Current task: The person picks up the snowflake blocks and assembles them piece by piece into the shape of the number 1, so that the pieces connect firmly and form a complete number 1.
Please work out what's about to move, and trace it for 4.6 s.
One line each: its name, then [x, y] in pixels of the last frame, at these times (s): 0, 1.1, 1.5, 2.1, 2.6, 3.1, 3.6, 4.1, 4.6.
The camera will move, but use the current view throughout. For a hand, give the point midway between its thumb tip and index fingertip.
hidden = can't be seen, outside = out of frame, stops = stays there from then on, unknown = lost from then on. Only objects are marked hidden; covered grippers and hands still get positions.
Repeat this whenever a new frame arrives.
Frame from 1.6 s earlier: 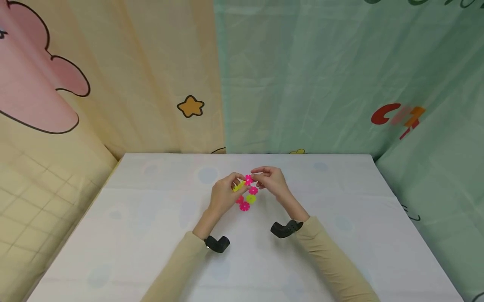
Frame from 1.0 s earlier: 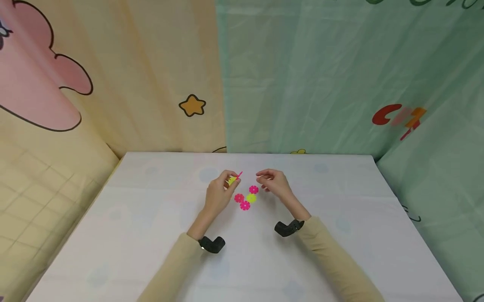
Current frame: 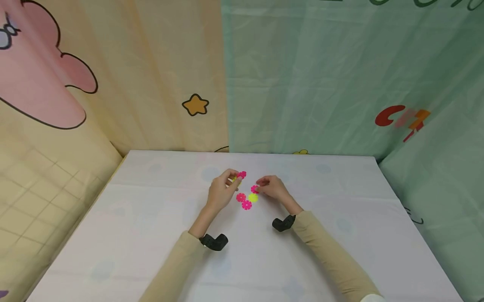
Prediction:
chain of orange, yellow and pink snowflake blocks: [236, 179] [241, 179] [242, 180] [243, 182] [244, 182] [247, 182] [247, 180] [245, 182] [241, 183]
pink snowflake block: [255, 189] [258, 187] [261, 177] [260, 169] [257, 168] stops
left hand: [239, 177] [245, 178] stops
right hand: [255, 187] [258, 184] [261, 174] [261, 166] [257, 165] stops

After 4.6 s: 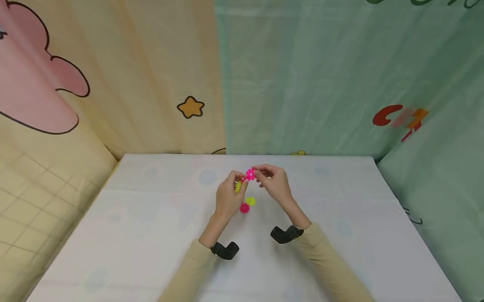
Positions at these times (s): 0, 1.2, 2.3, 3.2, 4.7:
chain of orange, yellow and pink snowflake blocks: [237, 186] [224, 178] [234, 181] [238, 185] [240, 189]
pink snowflake block: [250, 174] [230, 172] [237, 174] [242, 175] [246, 181]
yellow snowflake block: [250, 201] [250, 201] [250, 200] [255, 184] [252, 174]
left hand: [244, 180] [227, 176] [234, 176] [240, 177] [245, 185]
right hand: [252, 171] [253, 187] [249, 202] [253, 182] [251, 171]

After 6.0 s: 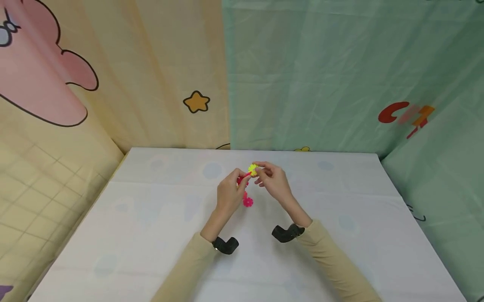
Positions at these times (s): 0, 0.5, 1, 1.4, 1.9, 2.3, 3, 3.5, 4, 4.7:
chain of orange, yellow and pink snowflake blocks: [241, 181] [240, 182] [237, 178] [233, 178] [232, 175] [232, 175] [234, 174] [236, 176] [239, 183] [242, 184]
pink snowflake block: [247, 175] [245, 176] [242, 173] [238, 172] [236, 172] [235, 172] [237, 171] [240, 173] [242, 178] [246, 180]
yellow snowflake block: [253, 169] [251, 171] [248, 167] [245, 168] [242, 168] [241, 168] [242, 166] [246, 169] [246, 169] [251, 173]
pink snowflake block: [248, 201] [248, 201] [248, 201] [248, 201] [248, 201] [248, 201] [248, 202] [255, 196] [261, 180] [261, 167]
left hand: [247, 178] [247, 176] [244, 172] [241, 173] [239, 172] [238, 171] [240, 170] [243, 172] [245, 173] [248, 177]
right hand: [253, 167] [253, 166] [254, 164] [258, 174] [255, 187] [250, 195] [247, 204] [253, 198] [259, 179] [260, 164]

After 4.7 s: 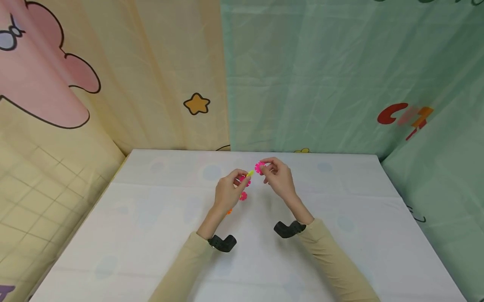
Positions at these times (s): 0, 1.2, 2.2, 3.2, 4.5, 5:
chain of orange, yellow and pink snowflake blocks: [241, 185] [246, 182] [238, 183] [228, 189] [230, 171] [232, 176]
yellow snowflake block: [250, 174] [253, 170] [245, 174] [235, 174] hidden [235, 174]
pink snowflake block: [260, 168] [259, 164] [252, 168] [239, 166] [236, 164] [240, 168]
left hand: [247, 177] [250, 175] [249, 173] [236, 169] [233, 166] [237, 170]
right hand: [259, 165] [256, 164] [254, 165] [247, 184] [241, 198] [248, 195]

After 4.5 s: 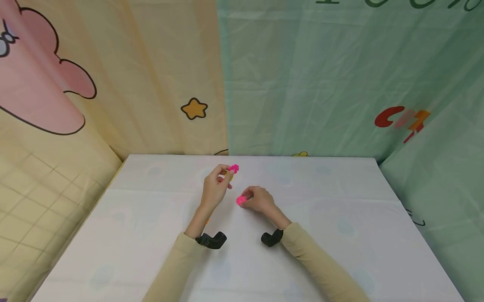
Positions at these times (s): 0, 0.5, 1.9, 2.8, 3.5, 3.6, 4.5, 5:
chain of orange, yellow and pink snowflake blocks: [228, 176] [231, 181] [236, 200] [247, 185] [244, 187] [245, 187] [246, 196] [250, 194]
yellow snowflake block: hidden [233, 179] [245, 187] [250, 183] [246, 186] [247, 185] [253, 179] [254, 179]
pink snowflake block: [234, 169] [238, 172] [249, 179] [254, 174] [251, 176] [251, 176] [256, 171] [256, 171]
coral-pink snowflake block: [241, 200] [248, 196] [258, 172] [262, 169] [257, 173] [257, 172] [258, 164] [257, 166]
left hand: [232, 171] [235, 175] [245, 183] [252, 179] [248, 182] [249, 181] [247, 183] [248, 193]
right hand: [240, 202] [246, 199] [257, 169] [261, 166] [258, 169] [258, 169] [259, 160] [259, 163]

